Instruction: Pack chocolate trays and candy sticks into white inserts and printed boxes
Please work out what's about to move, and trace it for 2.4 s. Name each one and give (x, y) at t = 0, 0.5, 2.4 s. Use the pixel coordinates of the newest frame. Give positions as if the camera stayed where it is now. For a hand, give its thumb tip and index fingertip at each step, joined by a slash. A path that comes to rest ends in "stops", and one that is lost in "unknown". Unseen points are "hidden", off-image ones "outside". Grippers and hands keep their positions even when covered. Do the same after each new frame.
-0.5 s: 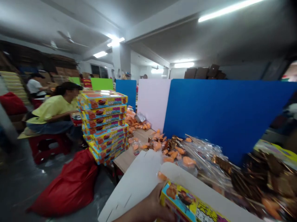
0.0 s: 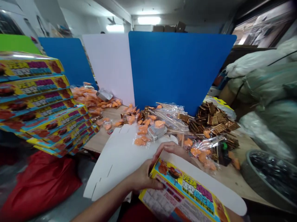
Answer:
yellow printed toy box: (183, 192) (187, 197) (166, 151)
left hand: (165, 191)/(172, 174) (161, 186)/(165, 163) (152, 156)/(158, 146)

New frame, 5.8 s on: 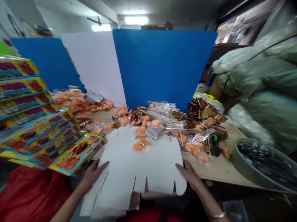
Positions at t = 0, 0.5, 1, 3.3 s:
stack of flat white box blanks: (138, 165) (153, 171) (154, 175) (157, 166)

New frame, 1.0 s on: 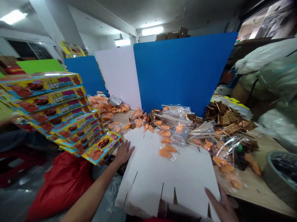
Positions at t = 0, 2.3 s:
stack of flat white box blanks: (167, 176) (170, 168)
left hand: (133, 147)/(130, 142) (139, 157)/(134, 155)

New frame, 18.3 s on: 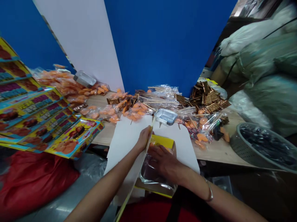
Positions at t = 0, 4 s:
right hand: (153, 170)/(148, 166) (251, 140)/(247, 138)

